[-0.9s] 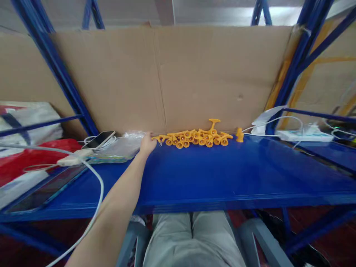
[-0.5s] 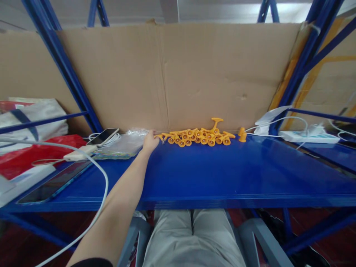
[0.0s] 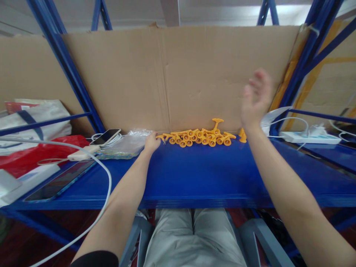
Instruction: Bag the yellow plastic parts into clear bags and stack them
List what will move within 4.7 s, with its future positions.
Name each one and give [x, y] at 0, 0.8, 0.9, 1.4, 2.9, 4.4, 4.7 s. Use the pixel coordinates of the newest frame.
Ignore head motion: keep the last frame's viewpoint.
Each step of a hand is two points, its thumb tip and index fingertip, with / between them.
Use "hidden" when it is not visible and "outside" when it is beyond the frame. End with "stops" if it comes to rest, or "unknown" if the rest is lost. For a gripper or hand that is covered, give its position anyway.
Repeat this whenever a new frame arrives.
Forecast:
left hand: [157, 138]/[159, 133] [165, 140]/[168, 141] [166, 141]/[167, 142] [163, 139]/[164, 141] [164, 133]/[165, 135] [162, 128]/[163, 129] [167, 129]/[167, 130]
right hand: [236, 99]/[241, 82] [217, 140]/[214, 130] stops

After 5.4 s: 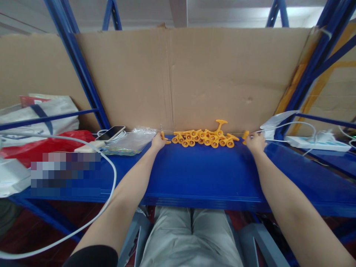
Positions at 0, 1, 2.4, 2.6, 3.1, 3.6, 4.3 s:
yellow plastic T-handle: hidden [177, 128] [182, 132] [183, 132] [183, 132] [186, 134] [188, 135]
yellow plastic socket piece: [246, 135] [212, 128] [208, 134] [207, 134] [208, 134] [204, 134] [203, 135]
right hand: [248, 136]/[247, 135] [213, 133]/[214, 126] [211, 138]/[208, 133] [210, 139]/[207, 133] [211, 139]/[208, 133] [207, 137]/[203, 130] [205, 133]/[205, 132]

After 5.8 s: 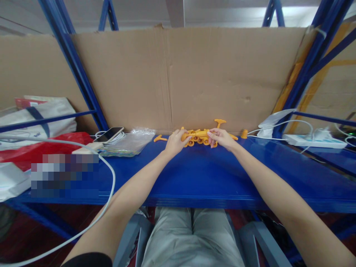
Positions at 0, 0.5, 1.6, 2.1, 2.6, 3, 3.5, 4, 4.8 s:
yellow plastic T-handle: [186, 134] [186, 136] [187, 134] [187, 134] [187, 134] [186, 135] [187, 133] [187, 134] [221, 127]
yellow plastic socket piece: [202, 133] [202, 134] [203, 132] [203, 133] [204, 134] [202, 133] [203, 133] [202, 134] [231, 130]
left hand: [189, 136]/[187, 134] [190, 137]/[188, 135] [191, 135]/[189, 134] [190, 135]/[188, 133] [191, 136]/[188, 133] [190, 136]/[187, 135] [190, 135]/[188, 133] [190, 136]/[188, 133] [166, 141]/[169, 138]
right hand: [204, 132]/[206, 134] [204, 134]/[203, 130] [205, 130]/[204, 129] [204, 129]/[205, 134] [205, 127]/[205, 135] [202, 136]/[203, 130] [205, 131]/[204, 135] [203, 130]/[204, 136] [227, 132]/[229, 127]

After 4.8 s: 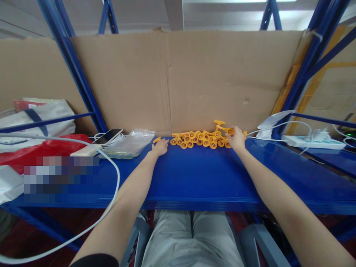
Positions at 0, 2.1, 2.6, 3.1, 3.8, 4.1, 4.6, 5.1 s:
yellow plastic T-handle: [158, 140] [172, 126] [179, 132] [182, 132] [183, 132] [188, 134] stops
yellow plastic socket piece: [245, 135] [247, 130] [232, 124] [209, 136] [210, 135] [205, 135] stops
left hand: [166, 143]/[168, 139] [173, 130]/[174, 130] [179, 135]/[180, 132] [182, 135]/[183, 133] [183, 136]/[184, 133] [187, 138]/[189, 133] stops
right hand: [227, 133]/[228, 128] [239, 129]/[238, 128] [227, 125]/[234, 123] [210, 140]/[208, 135] [209, 139]/[207, 134] [204, 138]/[201, 134] [203, 140]/[201, 132] [204, 136]/[205, 133]

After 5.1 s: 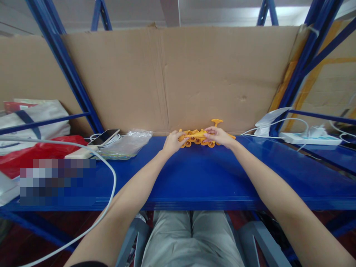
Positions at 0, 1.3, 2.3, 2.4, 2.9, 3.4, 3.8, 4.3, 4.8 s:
right hand: [202, 134]/[203, 132] [202, 135]/[202, 134] [201, 129]/[202, 137] [201, 129]/[201, 137] [200, 137]/[200, 132] [201, 128]/[204, 139] [201, 133]/[200, 131] [201, 132]/[200, 135] [201, 131]/[201, 136]

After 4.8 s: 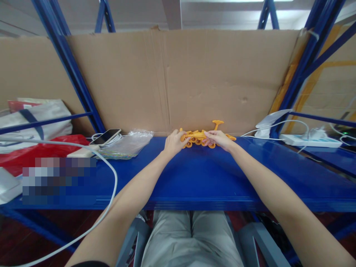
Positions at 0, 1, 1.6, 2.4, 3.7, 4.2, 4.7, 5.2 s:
yellow plastic T-handle: [185, 135] [186, 135] [186, 135] [186, 135] [219, 120] [223, 125] hidden hidden
yellow plastic socket piece: [200, 135] [200, 135] [201, 135] [201, 136] [232, 123] [226, 133] hidden hidden
left hand: [188, 137]/[186, 134] [189, 139]/[187, 133] [185, 138]/[187, 132] [185, 139]/[187, 133] [182, 136]/[179, 129] [181, 140]/[178, 133] [181, 143]/[176, 135] [180, 143]/[179, 138]
right hand: [202, 132]/[202, 137] [202, 132]/[203, 137] [203, 133]/[202, 137] [202, 134]/[201, 138] [227, 120]/[231, 120] [221, 134]/[225, 130] [219, 138]/[222, 135] [220, 138]/[221, 134]

